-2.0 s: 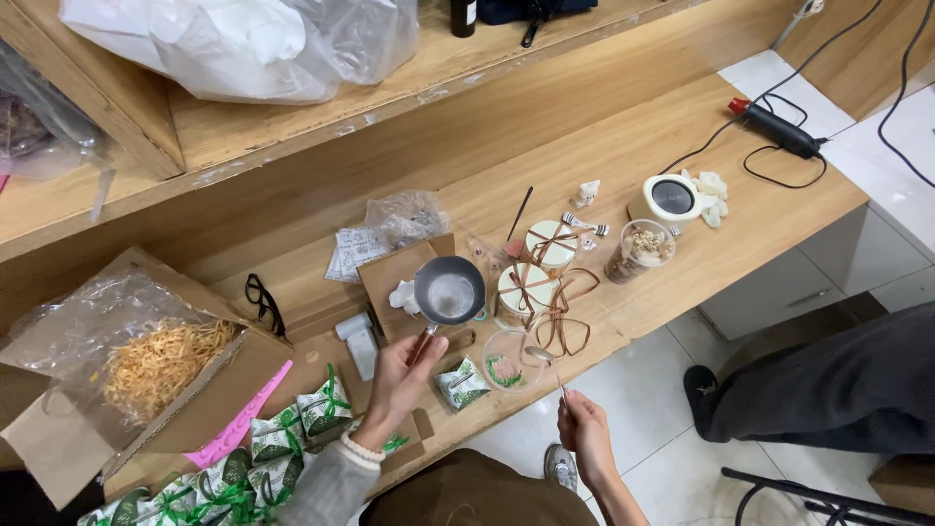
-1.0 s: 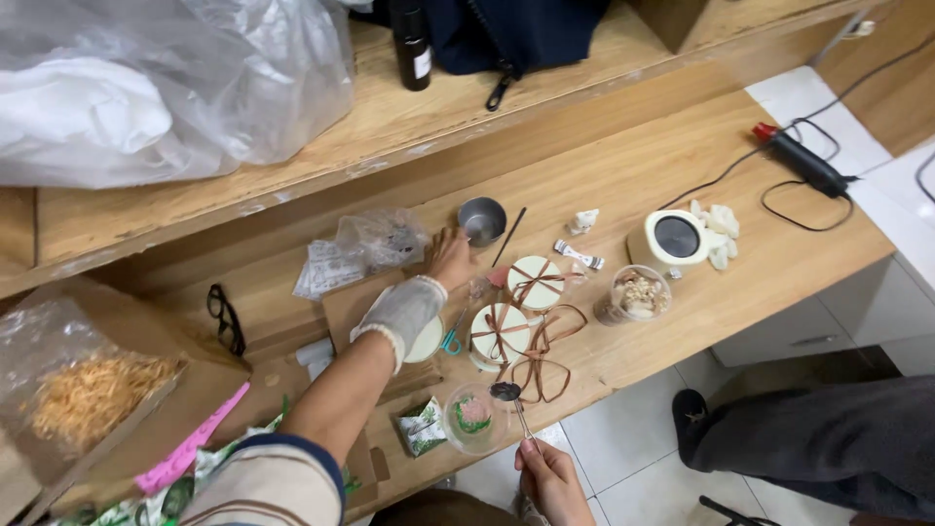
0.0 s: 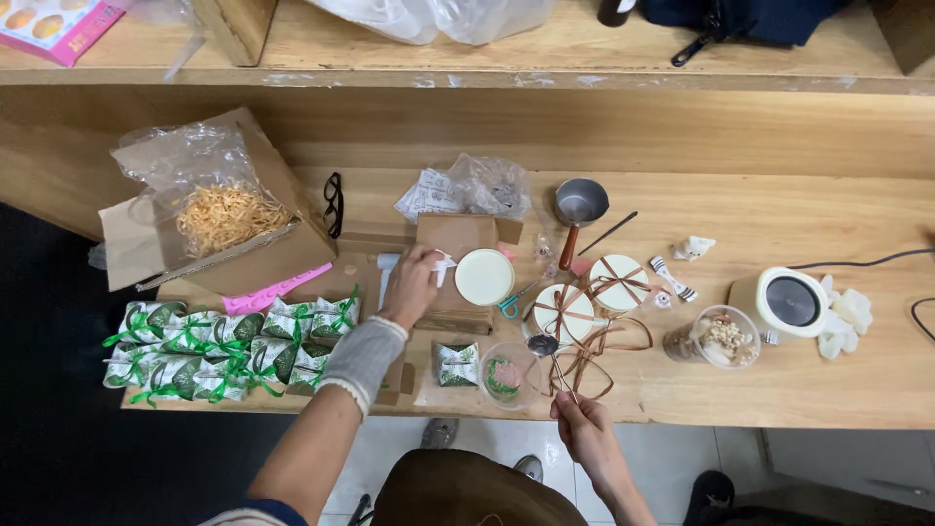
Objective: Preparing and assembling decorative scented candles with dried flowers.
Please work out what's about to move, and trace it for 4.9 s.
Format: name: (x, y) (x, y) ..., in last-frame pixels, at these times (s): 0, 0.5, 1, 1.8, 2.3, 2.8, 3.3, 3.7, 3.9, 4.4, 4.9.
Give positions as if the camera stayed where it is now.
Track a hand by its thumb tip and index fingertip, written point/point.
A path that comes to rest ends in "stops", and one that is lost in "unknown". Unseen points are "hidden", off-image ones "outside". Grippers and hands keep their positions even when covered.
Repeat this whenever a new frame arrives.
metal spoon: (549, 352) (548, 386) (528, 373) (507, 339) (510, 352) (528, 372) (518, 375) (519, 376) (519, 373) (521, 375) (517, 368)
crumpled white tissue: (440, 266) (531, 372) (446, 258) stops
thin black stirring stick: (608, 232) (608, 232) (608, 232) (609, 232) (677, 184) (600, 415) (559, 416) (552, 425) (551, 424) stops
left hand: (440, 278)/(445, 257) (515, 377)/(521, 360) (509, 334)/(507, 313) (493, 324)/(489, 326) (502, 335)/(497, 335) (524, 361)/(524, 349) (512, 377)/(512, 366) (509, 382)/(509, 371) (509, 383)/(508, 371) (507, 385)/(508, 374) (503, 377)/(505, 366)
right hand: (564, 394)/(556, 418) (551, 407)/(555, 424) (558, 397)/(557, 416) (629, 233)/(616, 228) (663, 206)/(666, 201) (591, 414)/(589, 411) (559, 416)/(562, 416) (548, 425)/(550, 424) stops

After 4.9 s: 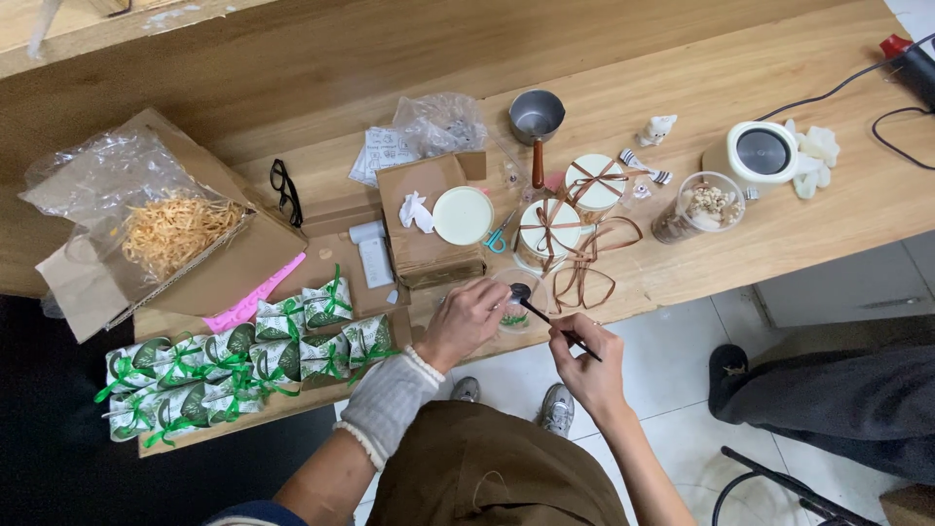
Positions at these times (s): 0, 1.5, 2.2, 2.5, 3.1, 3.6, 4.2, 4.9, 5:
metal spoon: (517, 292) (491, 264) (535, 117) stops
thin black stirring stick: (561, 330) (562, 324) (609, 327) (617, 312) (575, 288) (610, 282) (817, 318) (800, 178) (772, 190)
clear plastic cup with green print: (516, 307) (516, 307) (516, 307) (516, 307) (517, 301) (523, 303) (627, 55) (634, 46) (637, 47)
left hand: (506, 306)/(505, 295) (471, 251)/(473, 259) (527, 93)/(530, 106) (526, 107)/(513, 115) (540, 340)/(508, 258) (523, 339)/(502, 266) (643, 93)/(614, 13) (632, 92)/(580, 24) (615, 86)/(574, 53)
right hand: (559, 335)/(561, 333) (552, 331)/(553, 329) (619, 348)/(618, 348) (603, 328)/(601, 325) (582, 296)/(579, 295) (624, 289)/(613, 291) (790, 340)/(759, 355) (758, 216)/(756, 223) (754, 203)/(766, 198)

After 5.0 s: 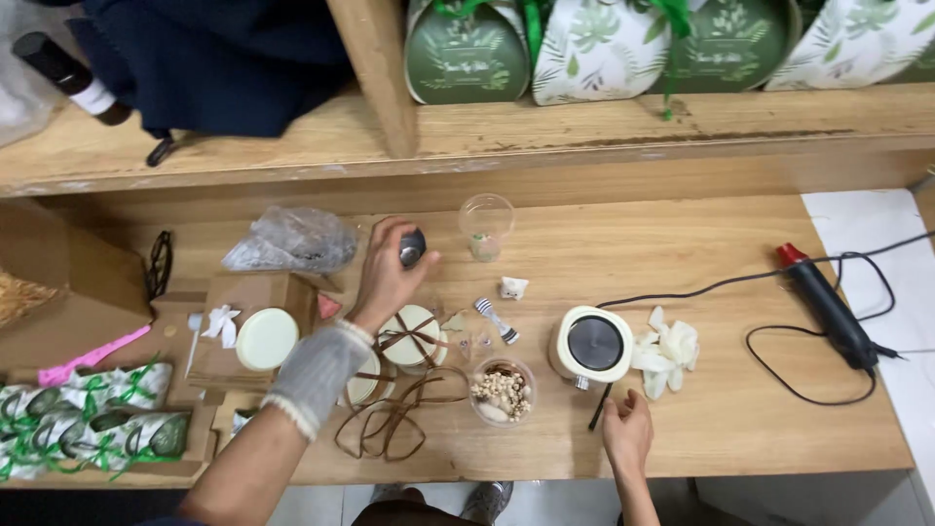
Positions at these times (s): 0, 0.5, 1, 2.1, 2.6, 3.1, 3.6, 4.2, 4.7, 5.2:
plastic cup of dried flowers: (501, 392) (501, 392) (501, 392) (501, 392) (501, 392) (501, 392) (501, 392) (501, 392) (550, 282) hidden
cream-lidded jar with brown ribbon: (367, 380) (367, 380) (355, 377) (333, 350) stops
cream-lidded jar with brown ribbon: (412, 338) (412, 338) (418, 337) (430, 321) stops
left hand: (439, 266)/(402, 228) (312, 376)/(308, 357) (318, 410)/(310, 372) (410, 386)/(397, 362) (443, 367)/(457, 350) (416, 381)/(418, 344) (423, 378)/(427, 347) (452, 418)/(434, 333) (300, 385)/(266, 349) (338, 388)/(291, 321)
right hand: (609, 399)/(629, 394) (499, 395)/(500, 365) (409, 363)/(413, 294) (509, 411)/(517, 421) (560, 434)/(554, 472) (536, 416)/(538, 420) (546, 429)/(554, 433) (525, 438)/(560, 379) (542, 308)/(575, 236) (499, 279)/(527, 214)

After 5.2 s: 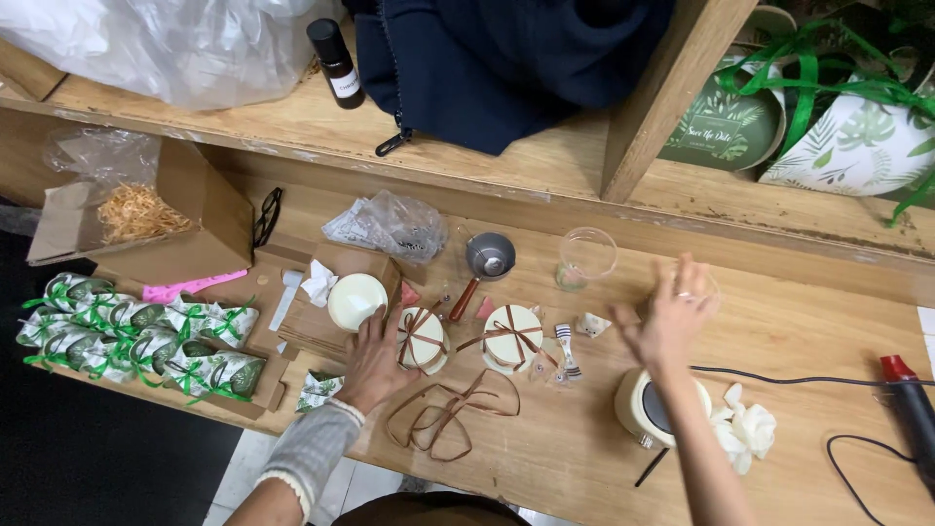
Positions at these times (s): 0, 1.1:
cream-lidded jar with brown ribbon: (511, 338) outside

